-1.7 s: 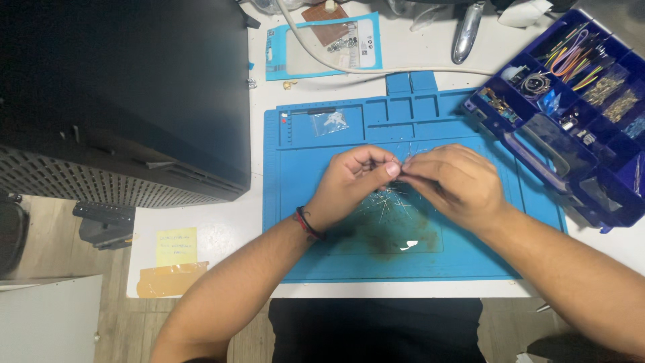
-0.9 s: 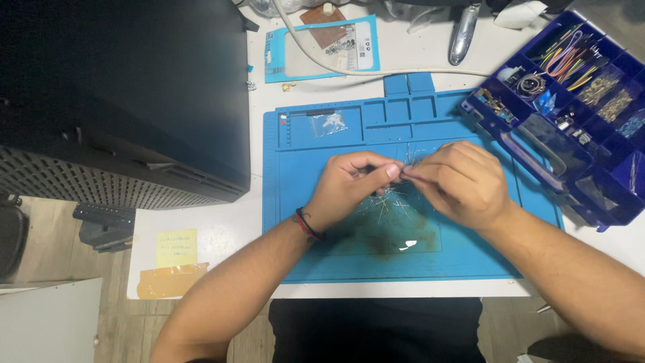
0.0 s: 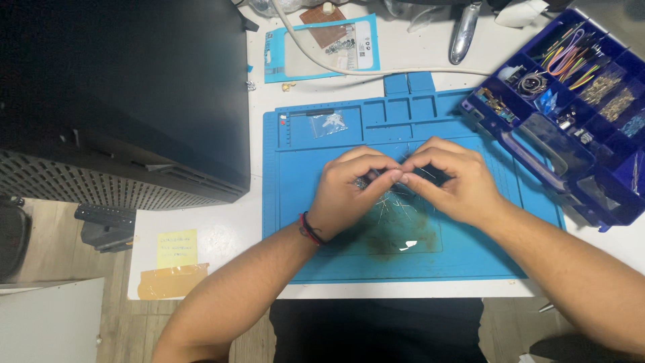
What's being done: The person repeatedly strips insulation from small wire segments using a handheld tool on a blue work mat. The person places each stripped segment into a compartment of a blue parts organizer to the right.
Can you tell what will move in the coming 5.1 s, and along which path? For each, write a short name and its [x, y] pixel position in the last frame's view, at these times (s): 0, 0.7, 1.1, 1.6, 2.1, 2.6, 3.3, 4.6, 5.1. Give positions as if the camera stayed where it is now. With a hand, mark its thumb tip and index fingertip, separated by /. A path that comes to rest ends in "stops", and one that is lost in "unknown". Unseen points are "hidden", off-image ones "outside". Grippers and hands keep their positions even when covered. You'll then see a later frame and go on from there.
small resistor with thin wire leads: [401, 171] [399, 165] [400, 173] [401, 173] [402, 165] [403, 156] [401, 167] stops
left hand: [399, 172]/[398, 170] [387, 160]/[388, 157] [393, 175]/[397, 169] [394, 177]/[398, 171] [388, 168]/[389, 163] [388, 159]/[391, 152] [394, 169]/[398, 165] [399, 173]/[399, 166] [399, 174]/[402, 164]
right hand: [400, 175]/[403, 172] [406, 166]/[415, 165] [405, 172]/[407, 172] [405, 172]/[408, 172] [409, 164]/[406, 152] [416, 158]/[413, 152] [407, 168]/[409, 167] stops

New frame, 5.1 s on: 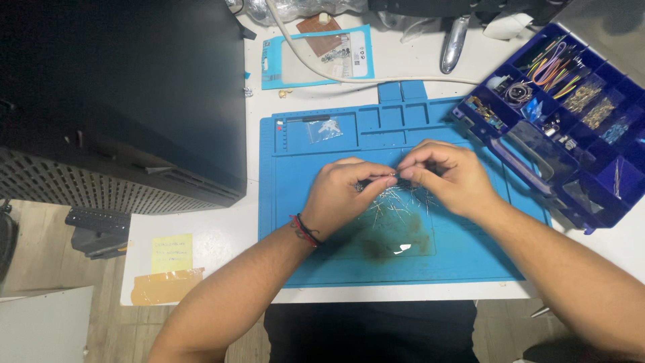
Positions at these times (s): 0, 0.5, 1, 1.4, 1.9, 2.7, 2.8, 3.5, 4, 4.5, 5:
left hand: [391, 179]/[395, 170] [388, 181]/[395, 176] [400, 189]/[399, 167] [398, 182]/[399, 165] [377, 172]/[390, 158] [372, 195]/[379, 178] [371, 191]/[378, 178] [382, 181]/[378, 178] [382, 184]/[373, 184] [387, 178]/[387, 173] [389, 180]/[393, 177]
right hand: [402, 171]/[402, 169] [398, 177]/[396, 163] [639, 80]/[636, 77] [642, 92]/outside [414, 203]/[424, 177] [398, 189]/[402, 184] [396, 192]/[398, 179] [394, 179]/[396, 176] [400, 174]/[401, 174] [396, 174]/[401, 172] [397, 171]/[405, 176]

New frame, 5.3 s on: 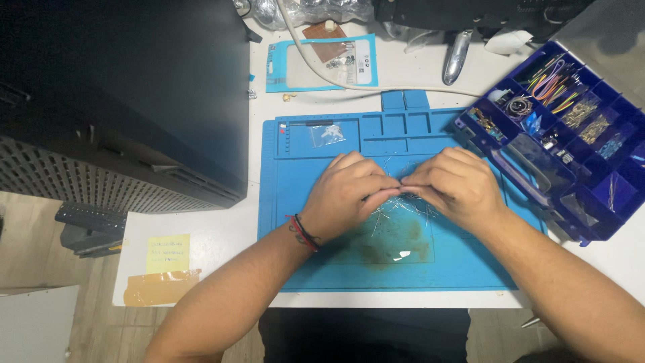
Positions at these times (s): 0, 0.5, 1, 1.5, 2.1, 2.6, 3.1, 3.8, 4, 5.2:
small resistor with thin wire leads: [401, 186] [393, 179] [395, 175] [396, 171] [401, 179] [402, 178] [400, 181] [405, 191] [406, 192] [400, 182]
left hand: [395, 192]/[396, 186] [385, 180]/[386, 175] [377, 170]/[379, 165] [381, 172]/[385, 156] [394, 183]/[399, 177] [394, 181]/[399, 177] [395, 183]/[398, 179] [401, 191]/[403, 192] [400, 192]/[404, 191] [393, 184]/[398, 179]
right hand: [400, 179]/[406, 182] [397, 180]/[401, 173] [392, 197]/[398, 193] [406, 177]/[407, 171] [407, 179]/[406, 175] [407, 179]/[405, 174] [400, 186]/[403, 177] [404, 194]/[409, 190] [404, 193]/[407, 186] [408, 177]/[407, 180]

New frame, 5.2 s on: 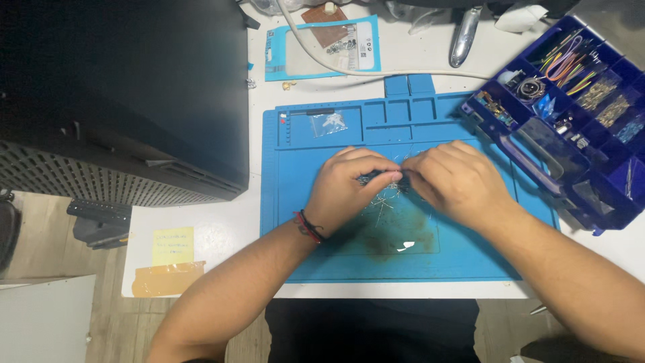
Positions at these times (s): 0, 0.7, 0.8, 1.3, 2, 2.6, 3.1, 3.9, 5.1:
left hand: [396, 173]/[401, 168] [395, 177]/[396, 173] [395, 177]/[396, 174] [393, 179]/[396, 177] [396, 180]/[397, 175] [396, 179]/[393, 171] [373, 151]/[376, 144] [391, 177]/[393, 173] [391, 173]/[398, 166]
right hand: [412, 165]/[411, 168] [409, 169]/[416, 173] [410, 170]/[413, 173] [405, 174]/[408, 175] [403, 174]/[406, 177] [403, 171]/[405, 174] [410, 180]/[402, 176] [404, 176]/[409, 173] [403, 167]/[402, 162]

